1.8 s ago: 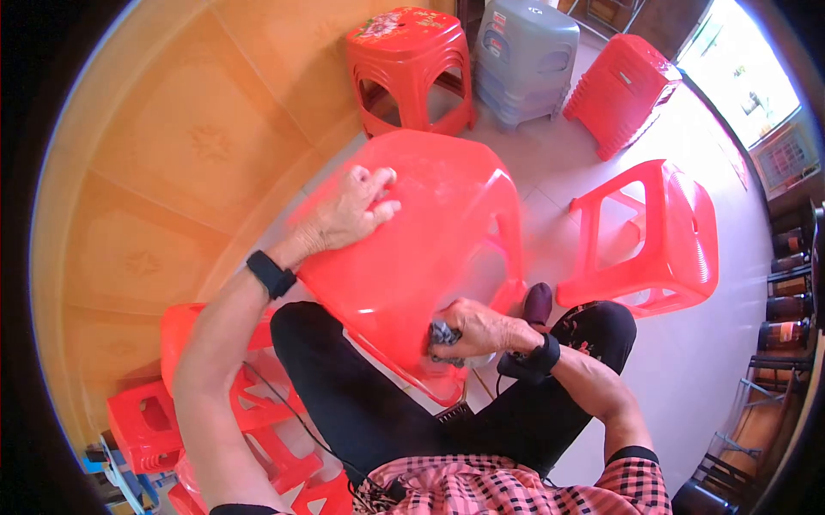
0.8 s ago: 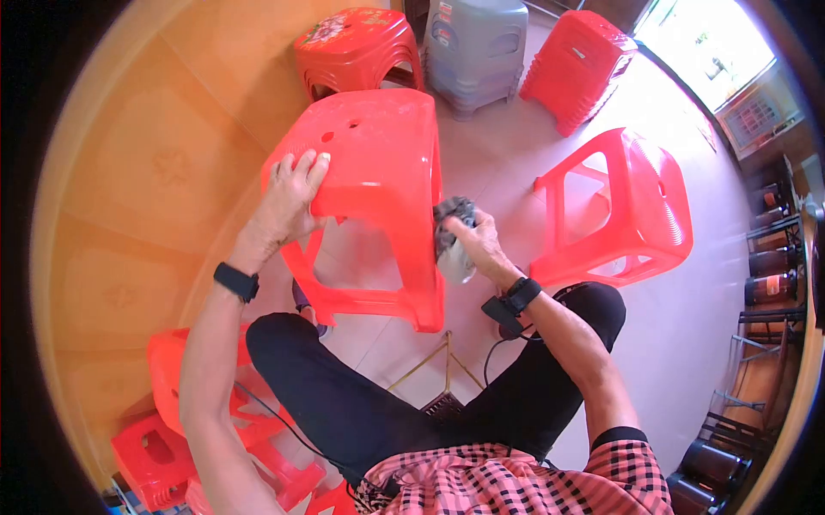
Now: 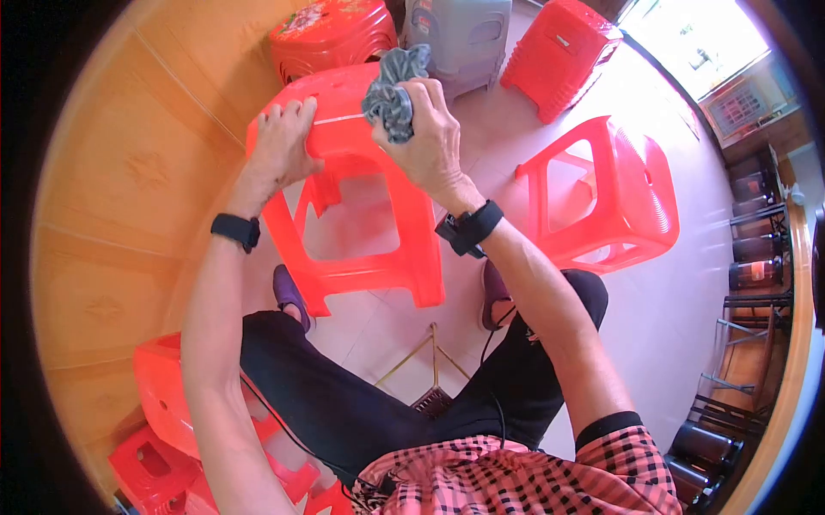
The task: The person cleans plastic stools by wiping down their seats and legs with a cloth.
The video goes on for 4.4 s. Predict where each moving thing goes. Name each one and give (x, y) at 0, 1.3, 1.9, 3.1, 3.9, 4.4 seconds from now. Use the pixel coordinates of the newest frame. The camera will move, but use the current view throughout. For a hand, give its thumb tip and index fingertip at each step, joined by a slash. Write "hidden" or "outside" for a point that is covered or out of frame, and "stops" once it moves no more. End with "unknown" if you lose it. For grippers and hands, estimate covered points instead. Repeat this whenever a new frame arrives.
red plastic stool: (355, 161) (361, 164) (367, 164) (359, 134) (374, 140) (372, 126)
grey and white cloth bundle: (393, 93) (427, 246) (452, 165) (339, 246) (472, 227) (339, 280)
left hand: (312, 160)/(310, 97) (317, 133)/(313, 80) (318, 129)/(313, 77) (338, 122)/(325, 94) (353, 124)/(342, 94) (355, 137)/(345, 103)
right hand: (379, 120)/(395, 93) (429, 255)/(439, 232) (452, 147)/(454, 142) (325, 267)/(327, 244) (469, 224)/(475, 223) (341, 265)/(346, 259)

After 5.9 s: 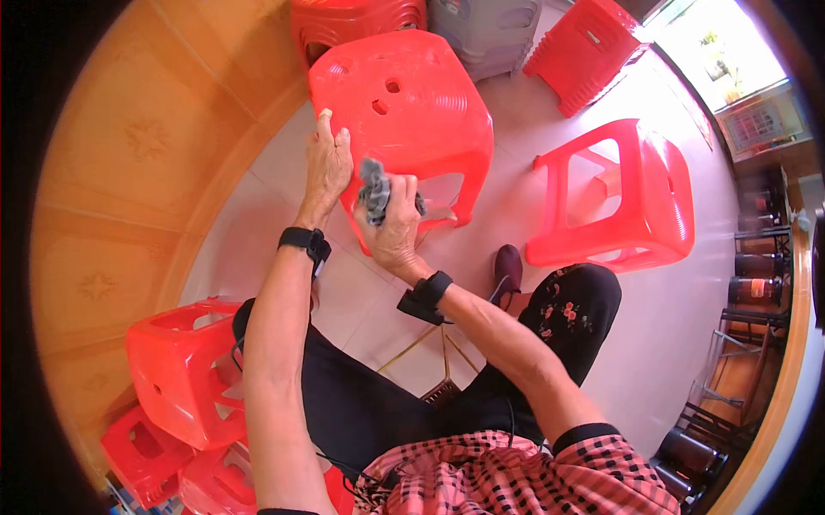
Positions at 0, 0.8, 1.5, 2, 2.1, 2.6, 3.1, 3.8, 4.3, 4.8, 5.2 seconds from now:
red plastic stool: (402, 122) (413, 126) (413, 126) (413, 126) (413, 126) (396, 127) (398, 157) (429, 195) (431, 212) (428, 211) (431, 198)
grey and white cloth bundle: (379, 193) (459, 229) (482, 225) (436, 246) (442, 231) (448, 119) (432, 199) (365, 264) (394, 122) (474, 209) (356, 265)
left hand: (343, 124)/(325, 106) (377, 204)/(381, 183) (415, 255)/(422, 252) (429, 209)/(436, 207) (414, 189)/(419, 185) (332, 126)/(327, 128) (323, 178)/(330, 170) (323, 239)/(347, 230) (349, 241)/(342, 230) (344, 241)/(345, 233) (326, 250)/(347, 242)
right hand: (367, 201)/(380, 175) (478, 196)/(466, 192) (506, 195)/(506, 183) (447, 232)/(434, 216) (456, 219)/(450, 199) (454, 87)/(473, 73) (435, 174)/(454, 149) (337, 232)/(346, 196) (386, 84)/(407, 66) (473, 184)/(495, 158) (319, 240)/(333, 205)

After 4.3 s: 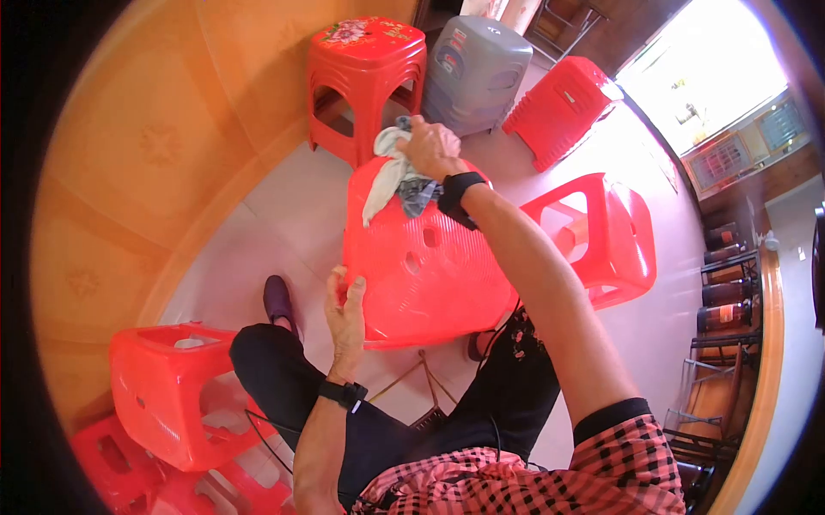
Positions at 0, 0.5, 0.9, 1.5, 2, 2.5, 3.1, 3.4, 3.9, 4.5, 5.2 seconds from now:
red plastic stool: (428, 255) (427, 254) (428, 243) (428, 254) (426, 254) (426, 250) (409, 255) (399, 249) (393, 241) (393, 245) (404, 250)
grey and white cloth bundle: (400, 174) (466, 253) (366, 295) (429, 169) (495, 267) (428, 321) (368, 284) (365, 276) (327, 210) (315, 230) (311, 313)
left hand: (359, 275)/(350, 266) (358, 274)/(356, 267) (337, 282)/(352, 277) (352, 280)/(354, 276) (353, 278)/(357, 278) (340, 276)/(350, 272) (405, 325)/(384, 286) (384, 299)/(379, 265) (326, 198)/(322, 178) (304, 211)/(301, 210) (296, 297)/(298, 287)
right hand: (397, 140)/(414, 125) (468, 232)/(486, 210) (337, 271)/(350, 242) (433, 136)/(452, 129) (502, 242)/(519, 225) (418, 313)/(430, 282) (421, 261)/(423, 237) (439, 266)/(436, 256) (432, 269)/(428, 258) (433, 263)/(431, 257) (435, 262)/(437, 253)

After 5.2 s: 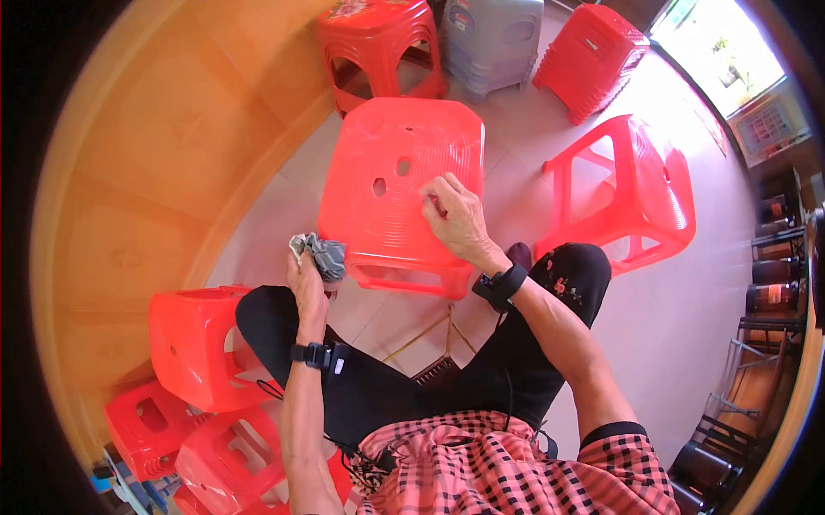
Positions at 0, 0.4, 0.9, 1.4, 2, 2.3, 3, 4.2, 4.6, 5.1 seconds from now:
red plastic stool: (402, 191) (399, 188) (395, 180) (401, 174) (411, 173) (411, 173) (420, 173) (422, 172) (422, 168) (414, 174)
grey and white cloth bundle: (320, 256) (326, 254) (337, 262) (387, 273) (411, 293) (418, 291) (435, 272) (493, 233) (491, 236) (481, 232)
left hand: (305, 241)/(309, 233) (311, 245)/(305, 237) (325, 252)/(321, 247) (373, 264)/(378, 259) (398, 270)/(404, 258) (408, 275)/(400, 251) (335, 179)/(345, 181) (366, 211)/(381, 168) (373, 212)/(380, 163) (376, 228)/(371, 177)
right hand: (428, 198)/(429, 189) (425, 200)/(424, 190) (423, 185)/(422, 179) (427, 174)/(427, 168) (407, 313)/(408, 254) (415, 289)/(412, 264) (433, 263)/(437, 255) (495, 221)/(503, 211) (488, 233)/(504, 216) (477, 226)/(493, 204)

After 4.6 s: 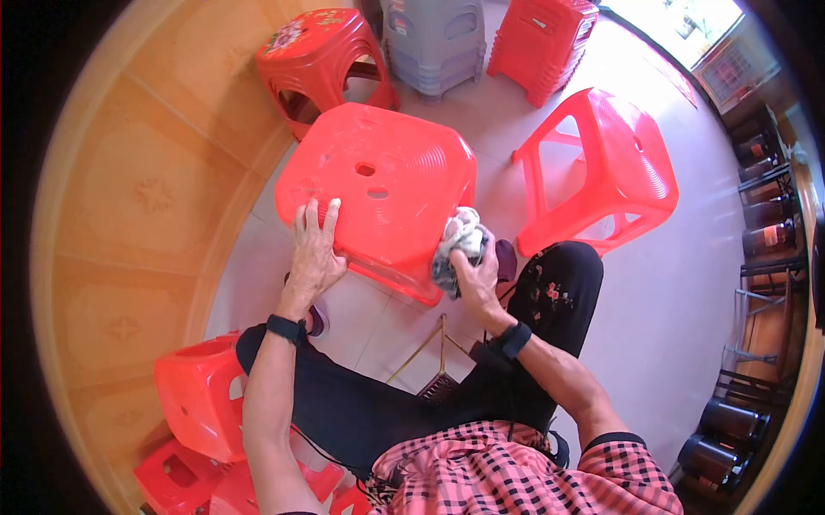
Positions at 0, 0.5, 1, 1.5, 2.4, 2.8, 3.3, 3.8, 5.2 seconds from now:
red plastic stool: (376, 193) (368, 202) (347, 211) (356, 188) (350, 187) (352, 184) (348, 189) stops
grey and white cloth bundle: (459, 248) (448, 248) (457, 237) (458, 233) (396, 230) (353, 272) (414, 265) (440, 249) (466, 250)
left hand: (338, 246)/(333, 197) (344, 262)/(326, 214) (351, 274)/(340, 224) (405, 201)/(381, 158) (324, 204)/(312, 178) stops
right hand: (455, 247)/(470, 225) (442, 242)/(456, 215) (453, 229)/(465, 211) (455, 226)/(470, 210) (379, 233)/(402, 206) (342, 304)/(325, 301) (416, 260)/(421, 244) (444, 233)/(456, 236) (476, 237)/(472, 238)

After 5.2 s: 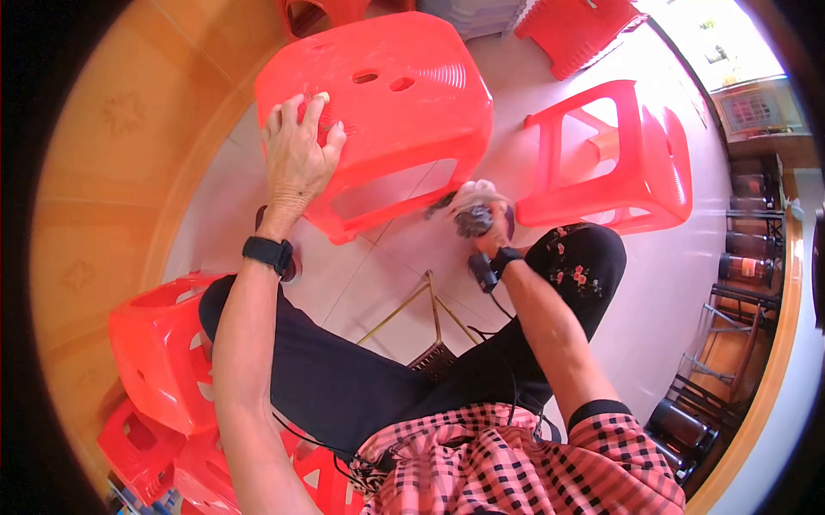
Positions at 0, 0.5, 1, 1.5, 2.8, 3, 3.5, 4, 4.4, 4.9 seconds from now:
grey and white cloth bundle: (472, 209) (433, 209) (366, 233) (346, 240) (368, 218) (412, 201) (408, 203) (390, 229) (436, 247) (332, 264)
right hand: (486, 197)/(481, 197) (435, 194)/(429, 194) (365, 216)/(364, 216) (343, 225)/(334, 225) (356, 200)/(353, 190) (382, 177)/(380, 165) (384, 186)/(384, 172) (401, 222)/(400, 217) (439, 227)/(436, 227) (323, 241)/(322, 242)

